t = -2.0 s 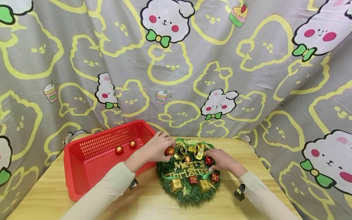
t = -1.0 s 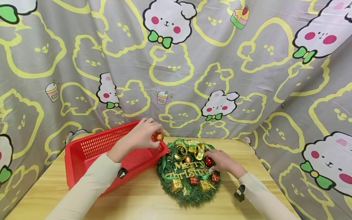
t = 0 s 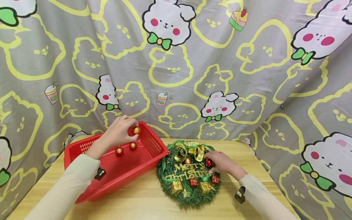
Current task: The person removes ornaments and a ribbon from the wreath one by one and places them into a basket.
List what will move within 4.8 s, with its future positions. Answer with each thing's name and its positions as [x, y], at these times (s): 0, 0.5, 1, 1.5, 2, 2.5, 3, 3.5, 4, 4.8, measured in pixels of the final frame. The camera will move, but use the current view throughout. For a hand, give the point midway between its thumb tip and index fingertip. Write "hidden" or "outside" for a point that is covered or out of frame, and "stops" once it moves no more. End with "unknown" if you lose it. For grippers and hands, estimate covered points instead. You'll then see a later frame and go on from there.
gold ball ornament: [136, 131] [132, 134] [130, 137] [129, 141] [128, 144] [127, 147] [127, 147] [127, 148] [132, 149] [132, 149]
left hand: [136, 133] [131, 136] [130, 140] [128, 144] [127, 146] [127, 149] [127, 150] [126, 150] [127, 150] [128, 147]

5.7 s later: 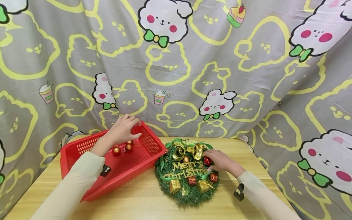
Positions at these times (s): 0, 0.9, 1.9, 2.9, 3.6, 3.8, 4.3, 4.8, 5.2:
left hand: [139, 132] [170, 141] [202, 155] [208, 159] [209, 162] [210, 162] [207, 164] [206, 162] [204, 161]

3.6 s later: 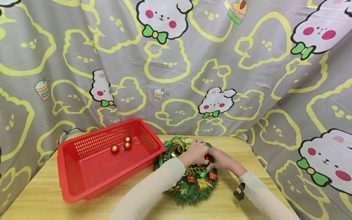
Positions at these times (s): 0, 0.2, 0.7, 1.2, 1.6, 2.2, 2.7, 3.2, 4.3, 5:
shiny red ball ornament: [207, 158] [207, 158] [206, 158] [204, 158] [202, 156] [195, 149] [185, 139] [167, 128] [120, 129] [120, 139]
left hand: [208, 160] [209, 160] [206, 163] [205, 161] [203, 159] [195, 151] [185, 142] [167, 130] [122, 131] [120, 141]

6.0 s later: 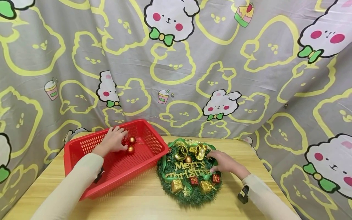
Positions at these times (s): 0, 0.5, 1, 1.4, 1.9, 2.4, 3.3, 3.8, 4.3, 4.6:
left hand: [126, 141] [127, 140] [135, 133] [148, 127] [170, 131] [187, 141] [193, 158] [191, 160] stops

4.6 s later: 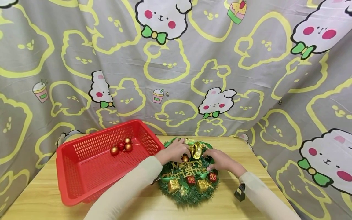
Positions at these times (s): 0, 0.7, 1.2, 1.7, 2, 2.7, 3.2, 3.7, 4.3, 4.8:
gold ball ornament: [185, 158] [186, 158] [186, 157] [187, 156] [187, 155] [187, 152] [182, 148] [172, 139] [156, 133] [145, 132]
left hand: [187, 160] [187, 160] [188, 159] [188, 159] [188, 158] [188, 155] [183, 151] [173, 142] [155, 136] [144, 135]

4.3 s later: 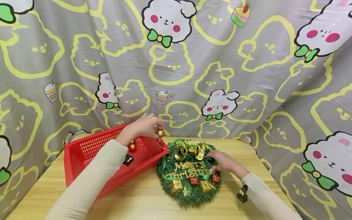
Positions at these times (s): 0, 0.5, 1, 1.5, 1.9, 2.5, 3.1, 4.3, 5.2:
gold ball ornament: [160, 133] [149, 132] [142, 134] [141, 135] [141, 136] [139, 139] [140, 141] stops
left hand: [159, 136] [148, 135] [141, 137] [141, 137] [140, 139] [140, 141] stops

